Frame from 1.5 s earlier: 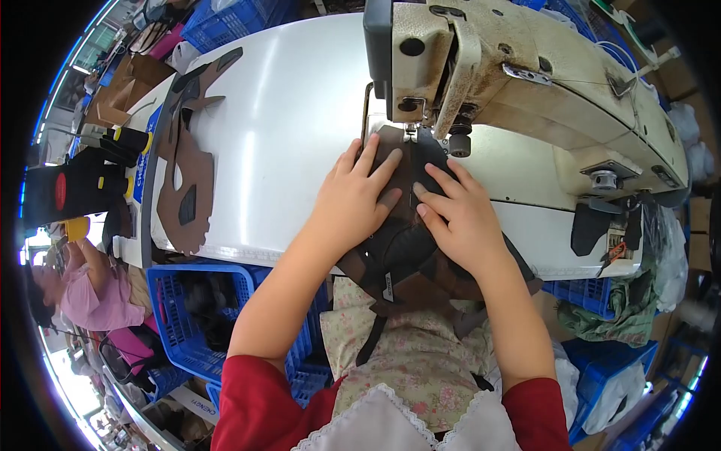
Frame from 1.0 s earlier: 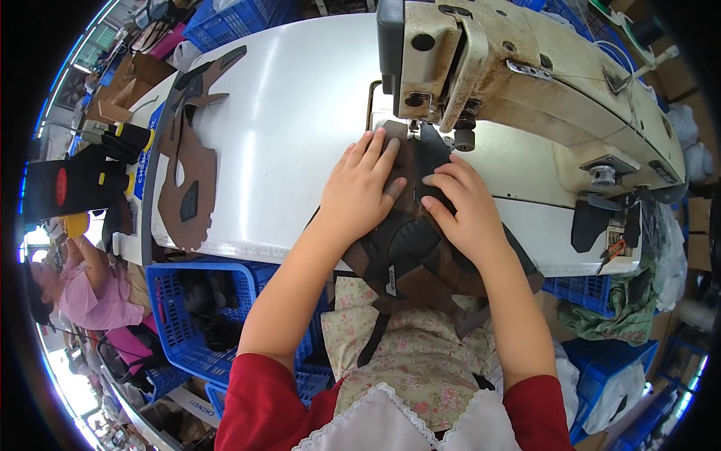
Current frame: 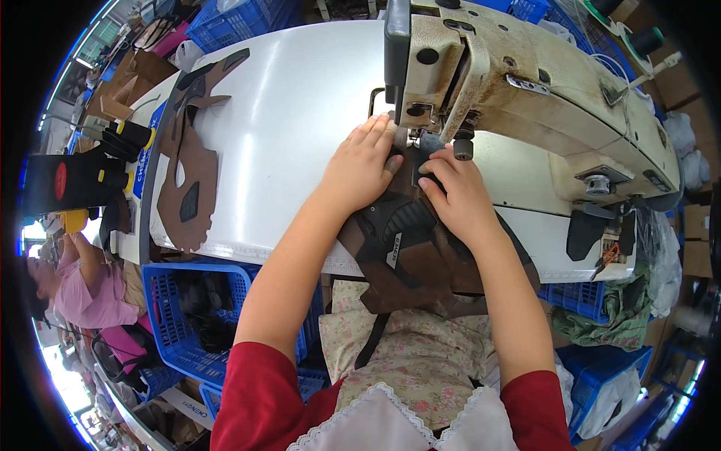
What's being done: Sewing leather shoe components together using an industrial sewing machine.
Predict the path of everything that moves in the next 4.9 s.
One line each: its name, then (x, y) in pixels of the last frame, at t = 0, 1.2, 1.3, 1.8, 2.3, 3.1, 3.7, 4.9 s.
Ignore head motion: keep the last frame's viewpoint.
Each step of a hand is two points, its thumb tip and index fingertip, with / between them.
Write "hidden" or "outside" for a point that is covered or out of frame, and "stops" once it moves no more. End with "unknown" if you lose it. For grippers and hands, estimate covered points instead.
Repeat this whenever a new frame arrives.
brown and black leather shoe upper: (412, 231) (414, 230) (414, 230) (414, 232) (412, 229) (414, 217) (417, 209) (410, 195)
left hand: (397, 158)/(389, 128) (356, 233)/(405, 213) (357, 231)/(405, 214) (354, 233)/(401, 215) (355, 228)/(401, 209) (356, 208)/(402, 190) (354, 184)/(399, 170) (346, 179)/(364, 145)
right hand: (424, 185)/(431, 174) (425, 186)/(433, 184) (426, 187)/(434, 184) (417, 204)/(428, 178) (419, 203)/(427, 176) (432, 204)/(430, 172) (439, 189)/(431, 153) (440, 179)/(431, 142)

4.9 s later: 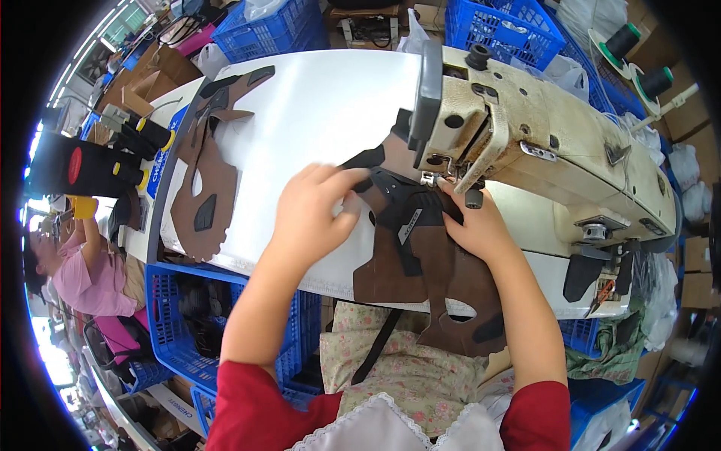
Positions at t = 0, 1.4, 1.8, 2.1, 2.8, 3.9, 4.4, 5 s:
brown and black leather shoe upper: (419, 231) (362, 200) (360, 199) (357, 199) (360, 199) (364, 190) (363, 189) (363, 197)
left hand: (361, 212)/(380, 181) (430, 234)/(429, 197) (417, 242)/(427, 221) (410, 243)/(423, 223) (418, 242)/(428, 222) (425, 223)/(431, 208) (428, 222)/(430, 213) (385, 273)/(396, 225)

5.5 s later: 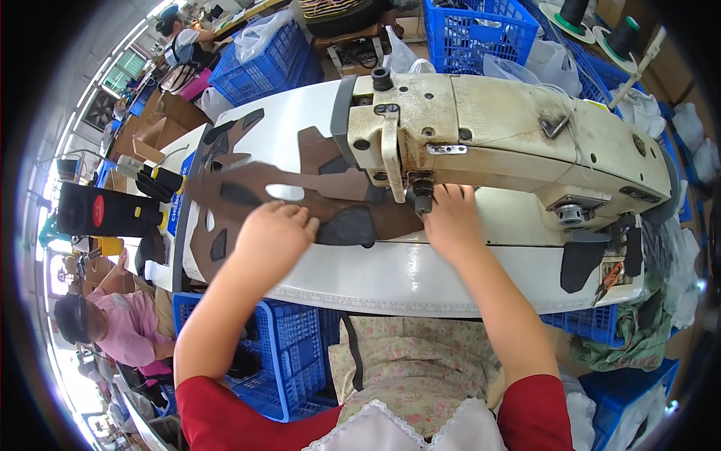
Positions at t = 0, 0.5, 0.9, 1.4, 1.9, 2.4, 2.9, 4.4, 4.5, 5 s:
brown and black leather shoe upper: (344, 189) (341, 181) (349, 179) (351, 179) (348, 178) (348, 179) (350, 176) (349, 162) (349, 159) (346, 154)
left hand: (297, 237)/(309, 218) (377, 235)/(399, 201) (374, 225)/(393, 200) (382, 231)/(399, 208) (375, 227)/(395, 204) (374, 225)/(396, 203) (371, 227)/(390, 209) (374, 220)/(391, 207) (373, 218)/(391, 205) (371, 212)/(387, 201)
right hand: (428, 211)/(425, 191) (422, 230)/(425, 203) (424, 221)/(419, 210) (432, 220)/(427, 210) (428, 228)/(419, 216) (429, 227)/(421, 216) (433, 228)/(423, 213) (439, 232)/(428, 218) stops

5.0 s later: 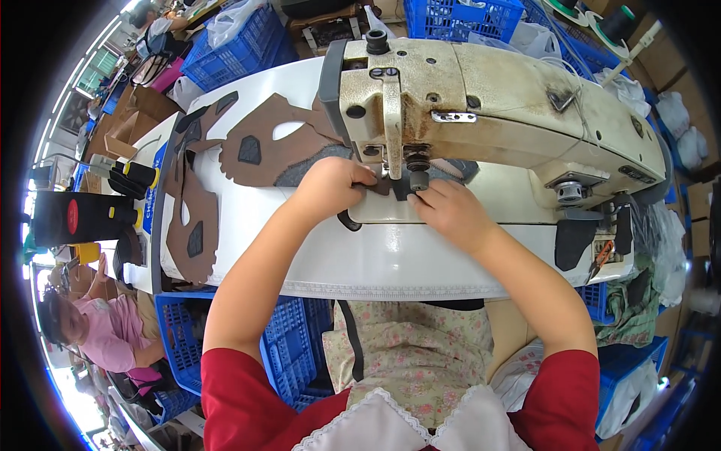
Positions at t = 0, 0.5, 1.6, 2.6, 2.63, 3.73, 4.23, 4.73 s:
brown and black leather shoe upper: (327, 133) (321, 128) (317, 127) (311, 125) (309, 125) (302, 126) (293, 127) (294, 129)
gray sewing machine handwheel: (659, 187) (659, 187) (659, 187) (659, 187) (659, 187) (659, 187) (659, 187) (646, 165)
left hand: (355, 195)/(372, 181) (355, 187)/(372, 178) (359, 178)/(369, 175) (361, 174)/(372, 169) (361, 174)/(372, 169) (358, 172)/(371, 167) (356, 171)/(368, 165) (354, 173)/(365, 164)
right hand: (427, 214)/(419, 201) (417, 206)/(415, 196) (415, 199)/(416, 194) (413, 186)/(413, 185) (411, 185)/(413, 183) (410, 185)/(413, 185) (445, 220)/(446, 216) (661, 167)/(662, 166)

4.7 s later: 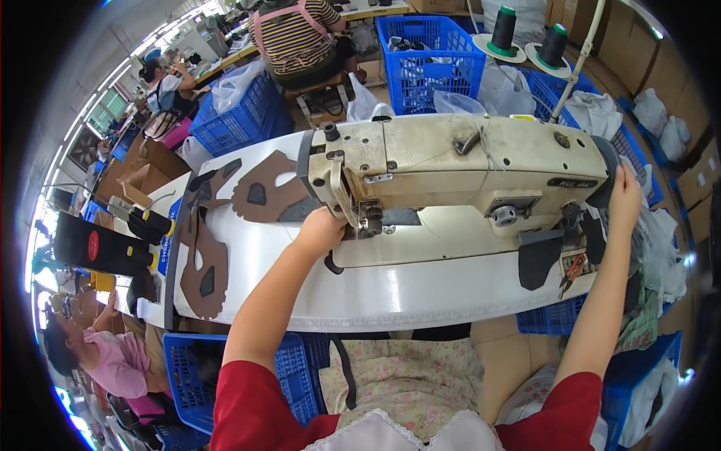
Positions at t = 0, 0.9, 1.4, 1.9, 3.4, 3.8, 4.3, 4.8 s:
brown and black leather shoe upper: (291, 192) (298, 189) (285, 191) (315, 172) (310, 177) (311, 176) (296, 172) (291, 172)
orange-handled thread snips: (572, 272) (572, 272) (570, 274) (572, 277) (332, 234) (345, 254) (338, 282) (346, 228)
left hand: (340, 227)/(350, 220) (343, 225)/(353, 218) (345, 208)/(353, 196) (359, 217)/(361, 206) (369, 212)/(365, 183) (366, 206)/(363, 180) (345, 195)/(345, 174) (334, 197)/(335, 172)
right hand: (620, 168)/(623, 167) (622, 189)/(621, 190) (580, 276)/(574, 266) (583, 271)/(582, 266) (321, 219)/(366, 181) (353, 246)/(366, 206) (334, 277)/(338, 254) (356, 207)/(344, 216)

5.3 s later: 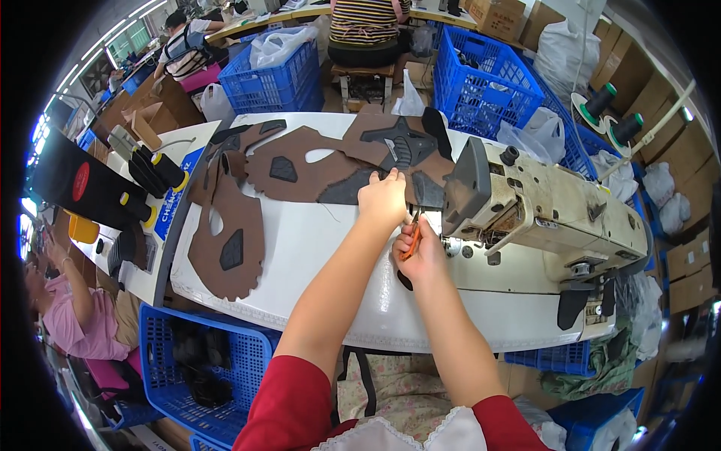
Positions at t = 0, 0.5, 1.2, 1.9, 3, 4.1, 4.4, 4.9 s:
brown and black leather shoe upper: (351, 160) (353, 160) (358, 43) (265, 327) (263, 337) (261, 372) (200, 353) (229, 365)
orange-handled thread snips: (411, 239) (419, 255) (429, 360) (425, 376) (419, 366) (472, 361) (438, 446) (367, 433)
left hand: (400, 207)/(397, 173) (406, 201)/(410, 172) outside (214, 369)/(210, 321) (205, 377)/(197, 332) (225, 390)/(223, 360) (126, 300)/(121, 238) (135, 289)/(130, 225)
right hand: (424, 216)/(412, 223) (429, 232)/(415, 239) (424, 357)/(406, 344) (419, 412)/(405, 353) (386, 391)/(408, 336) (490, 392)/(480, 344) outside/(415, 432) (365, 448)/(359, 420)

